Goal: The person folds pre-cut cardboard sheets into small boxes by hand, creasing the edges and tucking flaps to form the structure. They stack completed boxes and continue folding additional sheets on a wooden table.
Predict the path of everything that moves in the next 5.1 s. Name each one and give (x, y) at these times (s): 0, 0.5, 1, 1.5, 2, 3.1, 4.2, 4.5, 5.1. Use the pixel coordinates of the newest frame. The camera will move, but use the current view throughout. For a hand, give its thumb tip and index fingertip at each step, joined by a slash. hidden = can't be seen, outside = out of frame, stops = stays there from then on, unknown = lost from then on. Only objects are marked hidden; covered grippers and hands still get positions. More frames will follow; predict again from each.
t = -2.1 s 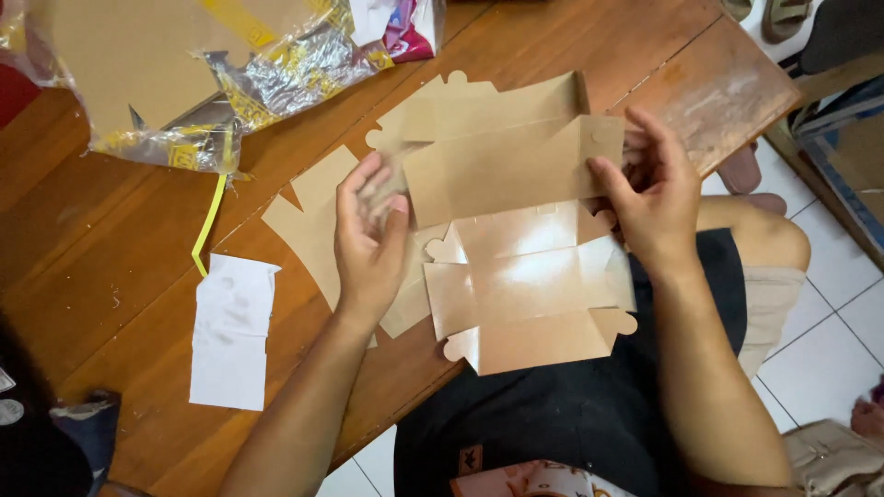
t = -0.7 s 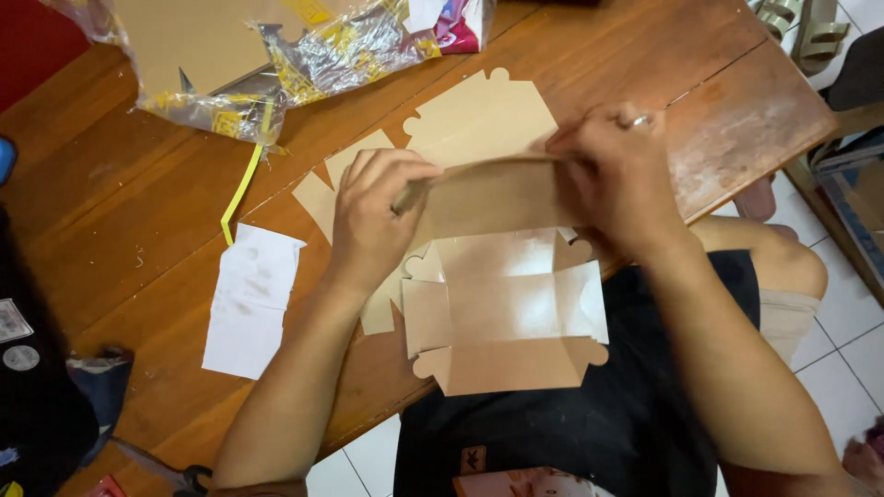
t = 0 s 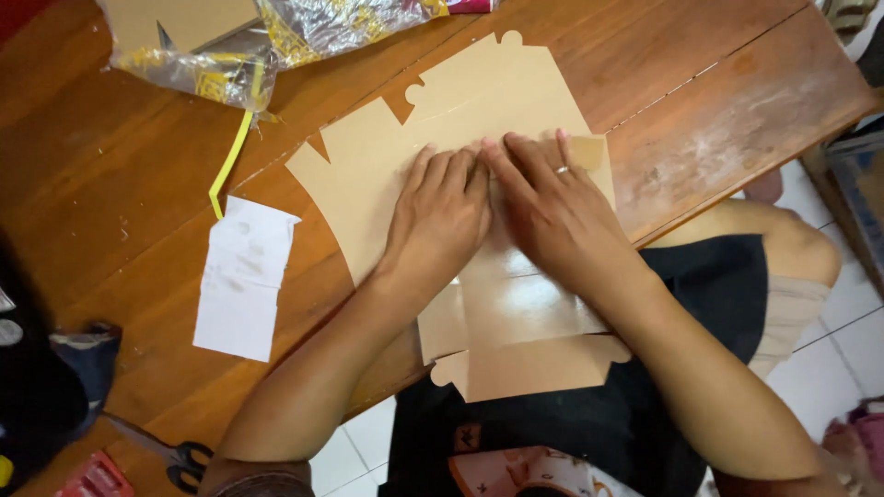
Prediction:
brown cardboard box blank with glossy inside: (517, 269) (520, 273) (519, 267) (511, 256) (533, 225) (534, 203) (552, 194) (559, 253) (557, 246)
left hand: (485, 192)/(487, 160) (498, 204)/(499, 165) (477, 190)/(461, 161) (453, 167)/(461, 150) (475, 242)/(467, 207) (505, 225)/(505, 203) (429, 170)/(462, 164) (454, 238)/(491, 227) (433, 254)/(499, 228)
right hand: (513, 203)/(487, 142) (526, 209)/(530, 139) (565, 158)/(582, 97) (577, 173)/(580, 133) (627, 216)/(626, 192) (556, 223)/(559, 210) (643, 208)/(756, 83) (632, 225)/(614, 203) (618, 262)/(589, 215)

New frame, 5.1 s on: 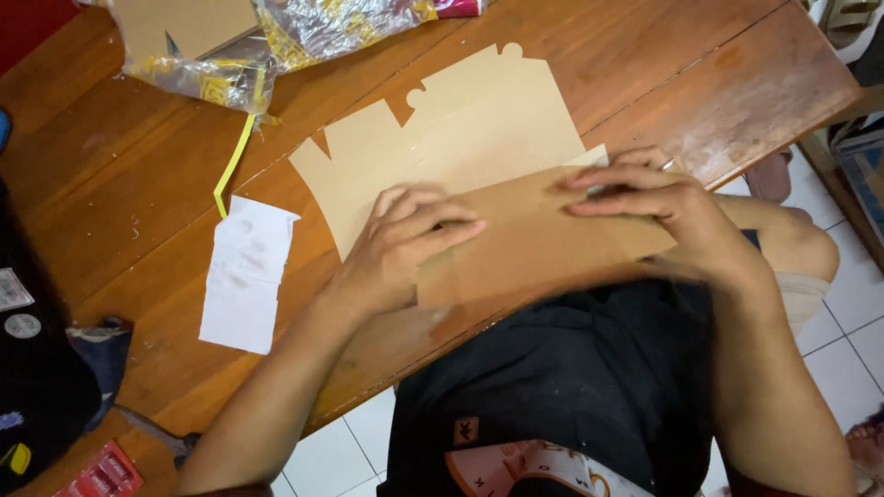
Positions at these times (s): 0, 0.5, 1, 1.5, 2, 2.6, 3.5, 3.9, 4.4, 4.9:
brown cardboard box blank with glossy inside: (539, 242) (506, 202) (518, 192) (512, 161) (473, 133) (501, 141) (488, 158) (490, 154) (493, 130) (499, 129)
left hand: (421, 252)/(482, 226) (462, 226)/(413, 179) (516, 225)/(506, 208) (487, 151)/(502, 134) (586, 224)/(541, 181) (520, 200)/(526, 187) (472, 176)/(485, 181) (482, 174)/(497, 162) (488, 176)/(499, 110) (518, 187)/(498, 118)
right hand: (596, 256)/(567, 211) (558, 205)/(609, 181) (566, 203)/(656, 83) (570, 165)/(593, 141) (539, 172)/(547, 160) (547, 168)/(558, 153) (539, 188)/(503, 180) (503, 198)/(509, 183) (477, 231)/(512, 153) (523, 255)/(537, 186)

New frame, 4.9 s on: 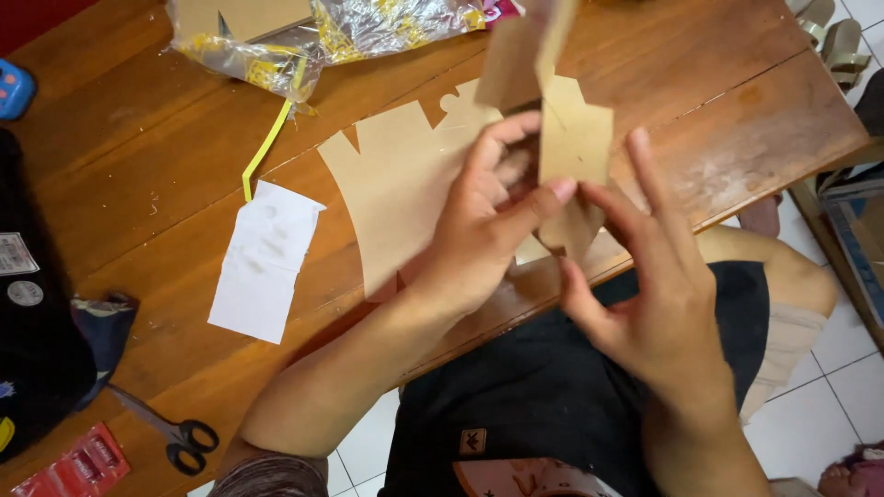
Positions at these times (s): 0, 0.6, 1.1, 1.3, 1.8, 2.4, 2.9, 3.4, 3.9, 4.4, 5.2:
brown cardboard box blank with glossy inside: (555, 131) (508, 141) (509, 159) (510, 158) (500, 157) (656, 237) (627, 235) (583, 222) (578, 229) (586, 196) (591, 217)
left hand: (569, 187)/(550, 123) (580, 202)/(585, 177) (583, 214)/(591, 191) (588, 210)/(597, 207) (575, 209)/(566, 211) (568, 222)/(582, 209) (647, 195)/(631, 181) (580, 175)/(569, 137) (582, 189)/(573, 170) (611, 222)/(620, 197) (630, 238)/(633, 199)
right hand: (566, 254)/(589, 187) (614, 216)/(632, 212) (622, 197)/(656, 200) (624, 205)/(662, 192) (626, 222)/(611, 202) (767, 213)/(707, 159) (669, 219)/(689, 132) (647, 239)/(612, 166) (653, 227)/(626, 171) (630, 203)/(652, 194) (640, 207)/(663, 181)

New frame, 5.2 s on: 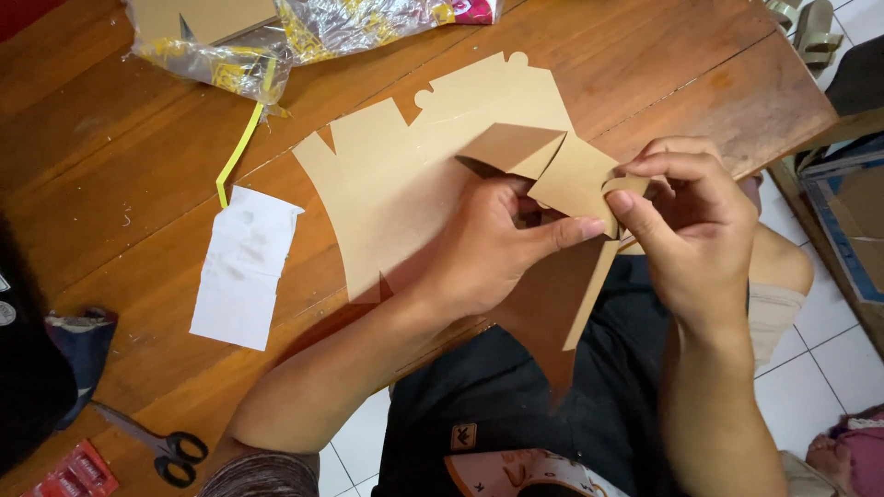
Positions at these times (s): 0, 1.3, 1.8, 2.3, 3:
brown cardboard box blank with glossy inside: (566, 207) (491, 193) (493, 214) (498, 235) (517, 227)
flat brown pre-cut cardboard sheet: (417, 168) (394, 119) (387, 126) stops
left hand: (603, 227)/(606, 187) (519, 262)/(536, 271) (485, 256)/(465, 257) (508, 197)/(515, 210) (541, 180)/(531, 205)
right hand: (614, 195)/(636, 167) (626, 173)/(615, 184) (544, 281)/(539, 230) (552, 230)/(543, 201) (582, 234)/(556, 223)

